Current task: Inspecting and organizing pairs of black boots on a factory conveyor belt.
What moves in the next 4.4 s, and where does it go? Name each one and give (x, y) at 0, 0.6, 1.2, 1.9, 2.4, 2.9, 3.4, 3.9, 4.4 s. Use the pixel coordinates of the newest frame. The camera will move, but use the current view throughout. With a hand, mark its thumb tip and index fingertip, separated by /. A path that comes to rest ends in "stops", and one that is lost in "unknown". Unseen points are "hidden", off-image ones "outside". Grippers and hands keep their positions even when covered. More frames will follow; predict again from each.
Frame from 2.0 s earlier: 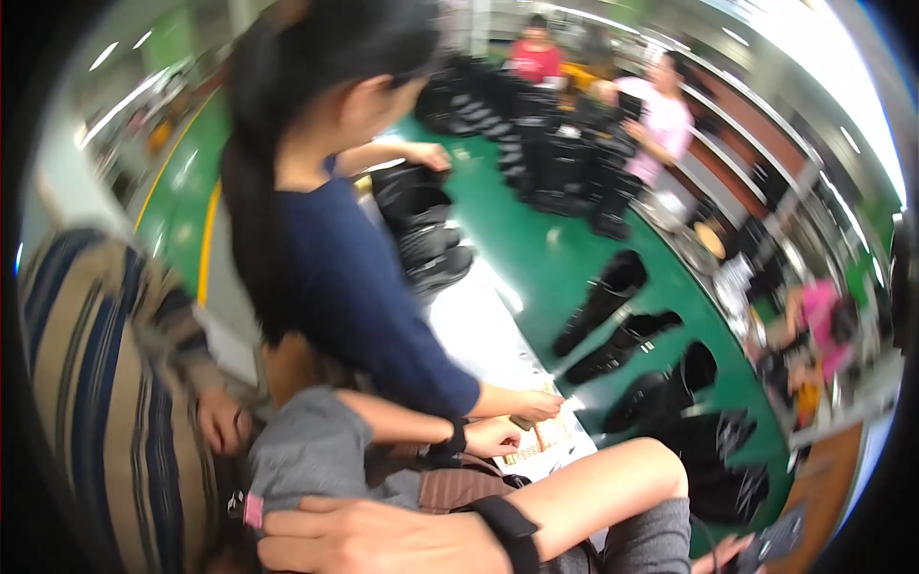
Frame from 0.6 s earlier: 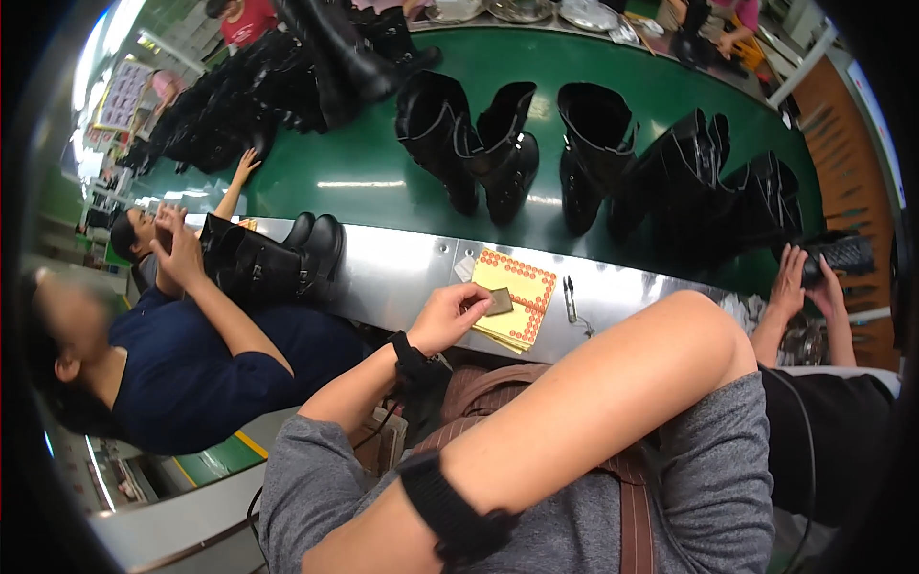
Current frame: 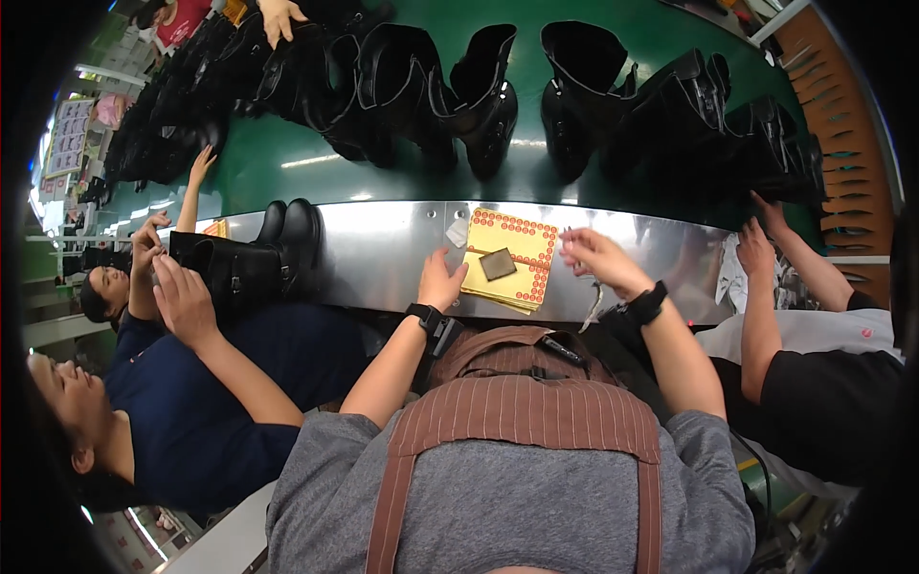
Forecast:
stack of yellow sticker sheets: (508, 258) (525, 252) (592, 263) (593, 265) (594, 265) (600, 273) stops
small brown square pad: (497, 264) (518, 262) (588, 271) stops
small black thread snips: (570, 241) (640, 267) stops
small white tag: (457, 231) (457, 231) (457, 231) (457, 231) (457, 231) (545, 251) (603, 264) (647, 275) (649, 275)
left hand: (461, 266)/(444, 249) (501, 273)/(485, 249) (548, 274)/(543, 248) (549, 262)/(546, 248) (505, 260)/(501, 248) (512, 269)/(510, 259) (473, 262)/(474, 256) (480, 236)/(479, 227) (521, 204)/(523, 195)
right hand: (564, 244)/(560, 240) (558, 280)/(566, 265) (627, 291)/(633, 281) (613, 301)/(613, 299) (607, 305)/(607, 304) (540, 259)/(537, 239) (582, 245)/(587, 236) (642, 280)/(656, 272) (617, 294)/(622, 296)

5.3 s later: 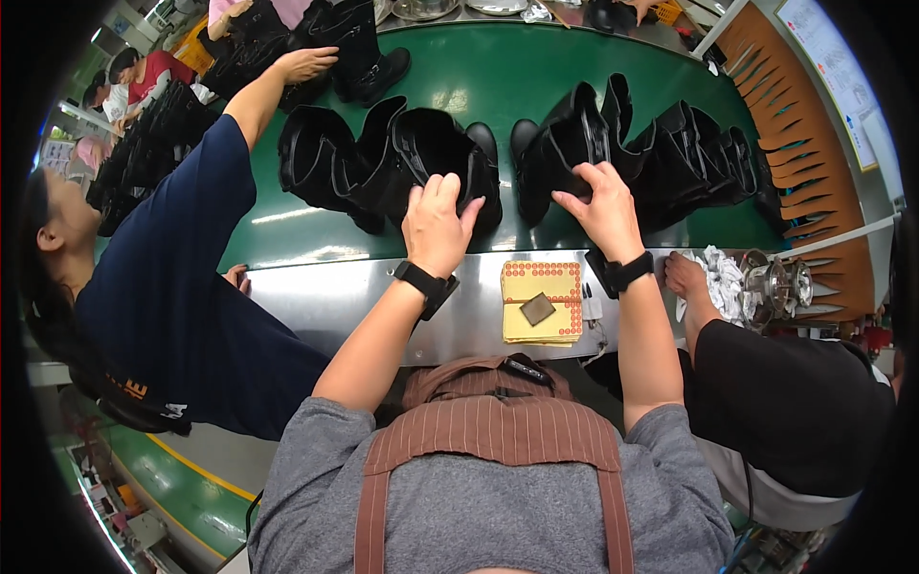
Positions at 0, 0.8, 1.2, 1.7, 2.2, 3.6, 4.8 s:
tall black quilted boot: (448, 169) (422, 250) (386, 301) (380, 316) (386, 298) (377, 314) (386, 314)
tall black quilted boot: (560, 155) (482, 233) (479, 264) (503, 277) stops
left hand: (478, 201)/(453, 198) (403, 281)/(382, 303) (400, 376)/(402, 354) (375, 402)/(386, 385) (416, 379)/(368, 336) (427, 353)/(412, 341) (432, 361)/(415, 341)
right hand: (562, 197)/(577, 178) (502, 269)/(519, 265) (507, 332)/(509, 317) (543, 411)/(533, 402) (443, 318)/(444, 307) (414, 343)/(414, 350) (423, 345)/(428, 351)

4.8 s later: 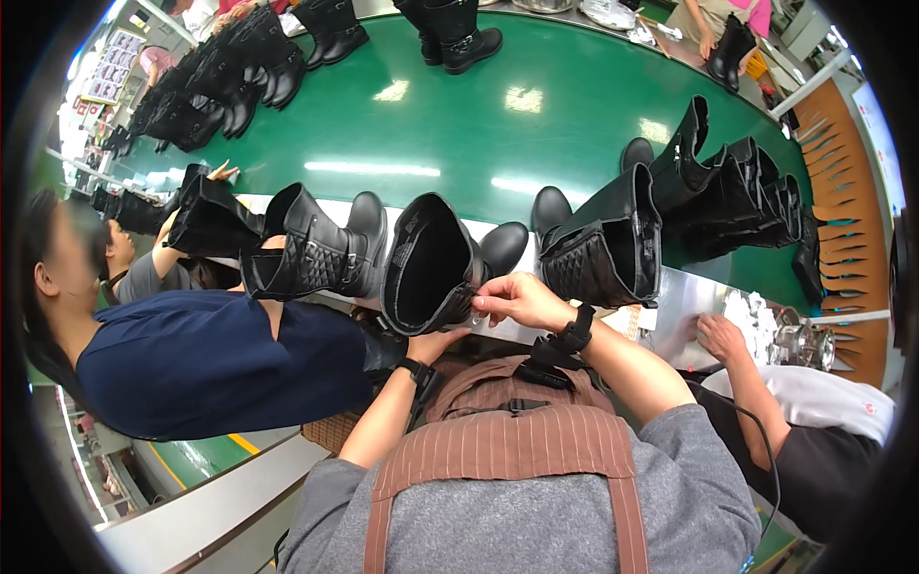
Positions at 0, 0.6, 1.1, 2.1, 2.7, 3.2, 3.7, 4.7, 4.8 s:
tall black quilted boot: (442, 263) (421, 251) (436, 254) (436, 254) (436, 254) (433, 267) (407, 240) (396, 243) (397, 241)
tall black quilted boot: (596, 244) (596, 244) (576, 244) (590, 252) (595, 249) (590, 247) (658, 243) (610, 247) (608, 247)
left hand: (468, 332)/(456, 308) (470, 304)/(446, 297) (556, 270)/(538, 224) (531, 280)/(527, 282) (568, 265)/(573, 286) (475, 334)/(461, 334) (487, 274)/(483, 252) (485, 285)/(482, 265) (484, 288)/(482, 267)
right hand: (476, 302)/(477, 312) (568, 330)/(584, 304) (615, 305)/(632, 311) (549, 316)/(551, 301) (544, 304)/(547, 291) (549, 332)/(555, 321) (582, 289)/(580, 270) (544, 307)/(560, 308) (544, 315)/(559, 320)

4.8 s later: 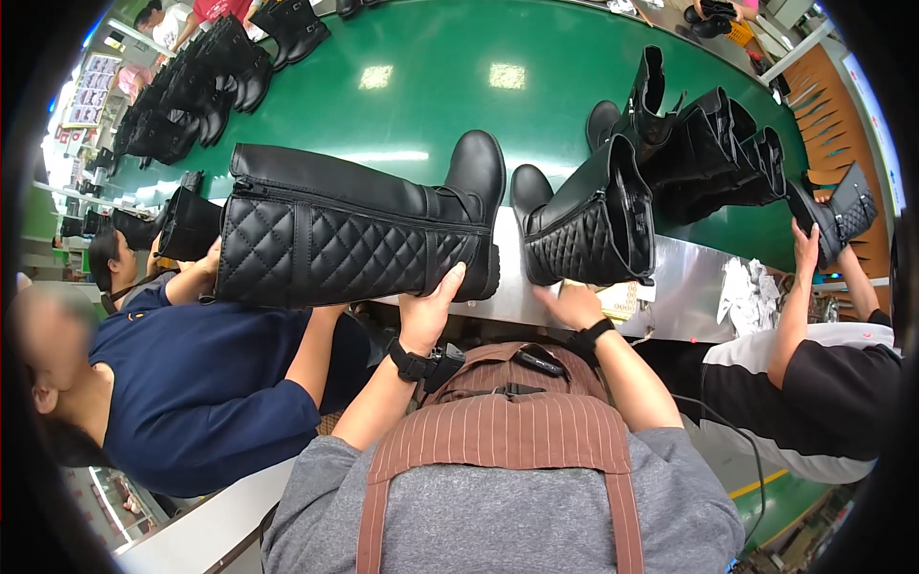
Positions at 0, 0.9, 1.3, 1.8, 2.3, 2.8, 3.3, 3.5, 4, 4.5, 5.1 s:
tall black quilted boot: (370, 230) (367, 244) (370, 243) (418, 217) (432, 233) (473, 258) (501, 103) (444, 102) (448, 110) (448, 121) (477, 132)
tall black quilted boot: (586, 218) (586, 218) (586, 218) (584, 216) (512, 232) (608, 263) (623, 118) (586, 88) (542, 94) (551, 116) (593, 158)
left hand: (460, 269)/(456, 248) (465, 306)/(462, 281) (463, 305)/(461, 284) (476, 272)/(465, 264) (503, 288)/(486, 260) (447, 199)/(478, 182) (438, 220)/(485, 209) (412, 224)/(460, 205) (412, 230)/(449, 208) (417, 250)/(460, 225) (432, 238)/(476, 224)
right hand: (530, 293)/(548, 297) (499, 277)/(500, 266) (496, 294)/(503, 293) (580, 303)/(586, 285) (536, 239)/(555, 224) (613, 195)/(578, 187) (609, 206)/(562, 199) (617, 205)/(569, 192) (602, 207)/(561, 195) (590, 232)/(550, 220) (636, 170)/outside

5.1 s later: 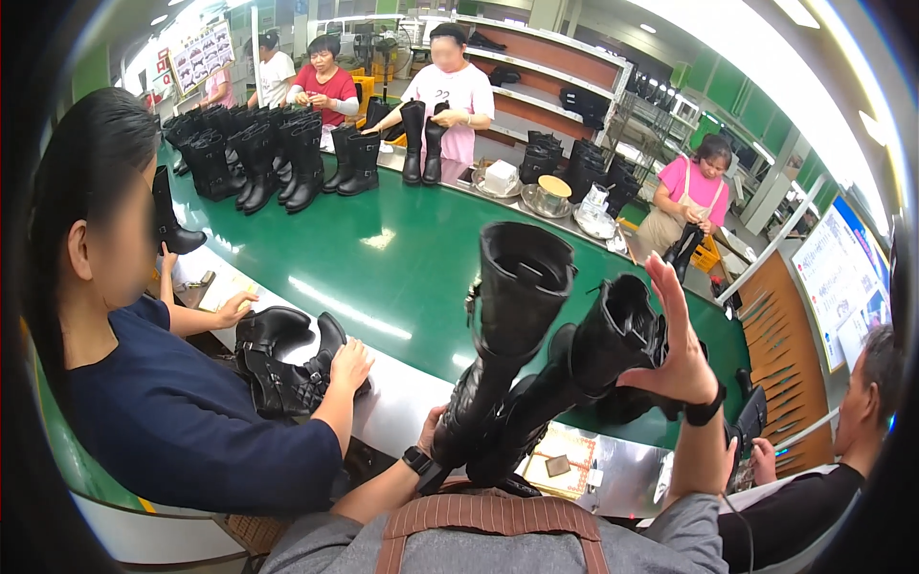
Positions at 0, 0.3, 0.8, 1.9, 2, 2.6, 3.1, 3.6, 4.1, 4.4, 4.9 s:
tall black quilted boot: (495, 337) (508, 333) (509, 280) (547, 201) stops
tall black quilted boot: (572, 373) (574, 374) (538, 352) (569, 232) (570, 230) stops
left hand: (443, 405)/(479, 405) (452, 400)/(485, 402) (435, 355)/(476, 356) (414, 401)/(424, 410) (414, 400)/(423, 409) (456, 353)/(459, 354) (558, 284)/(563, 276) (537, 280)/(540, 275) (581, 261)/(601, 270) (551, 241)/(563, 249) (552, 225)/(550, 234)
right hand: (614, 380)/(664, 266) (629, 330)/(603, 217) (574, 263)/(568, 237) (575, 188)/(591, 184) (581, 187)/(595, 184) (631, 237)/(636, 229) (526, 388)/(536, 371) (498, 387)/(509, 381) (543, 393)/(559, 344) (500, 416)/(527, 362) (504, 420)/(508, 368)

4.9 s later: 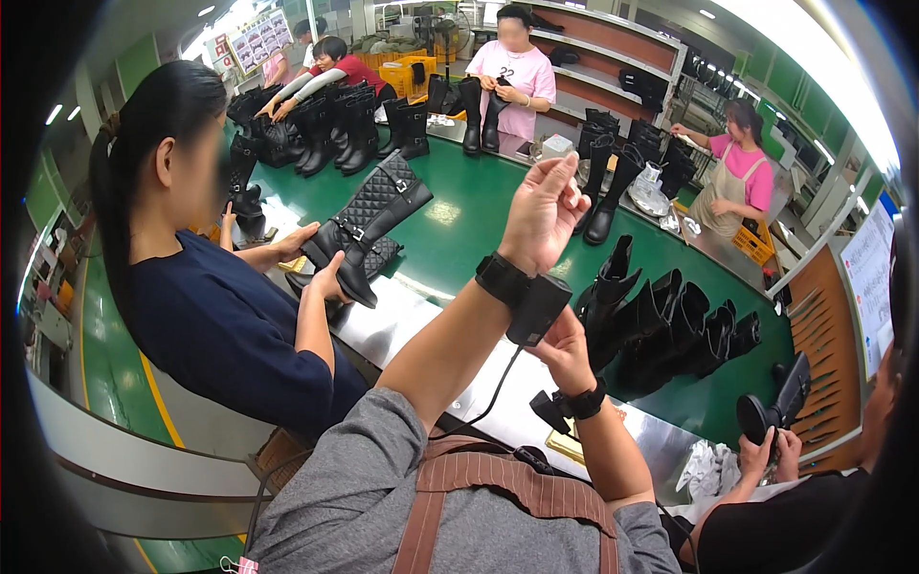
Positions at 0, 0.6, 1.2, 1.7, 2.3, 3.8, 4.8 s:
left hand: (565, 158)/(566, 166) (572, 203)/(567, 210) (562, 293)/(553, 287) (536, 268)/(537, 266) (521, 265)/(514, 265) (570, 287)/(584, 290) (571, 328)/(598, 344)
right hand: (521, 343)/(529, 294) (520, 365)/(519, 348) (557, 361)/(550, 335) (525, 350)/(528, 328) (542, 275)/(553, 250) (644, 224)/(636, 219) (610, 217)/(603, 230)

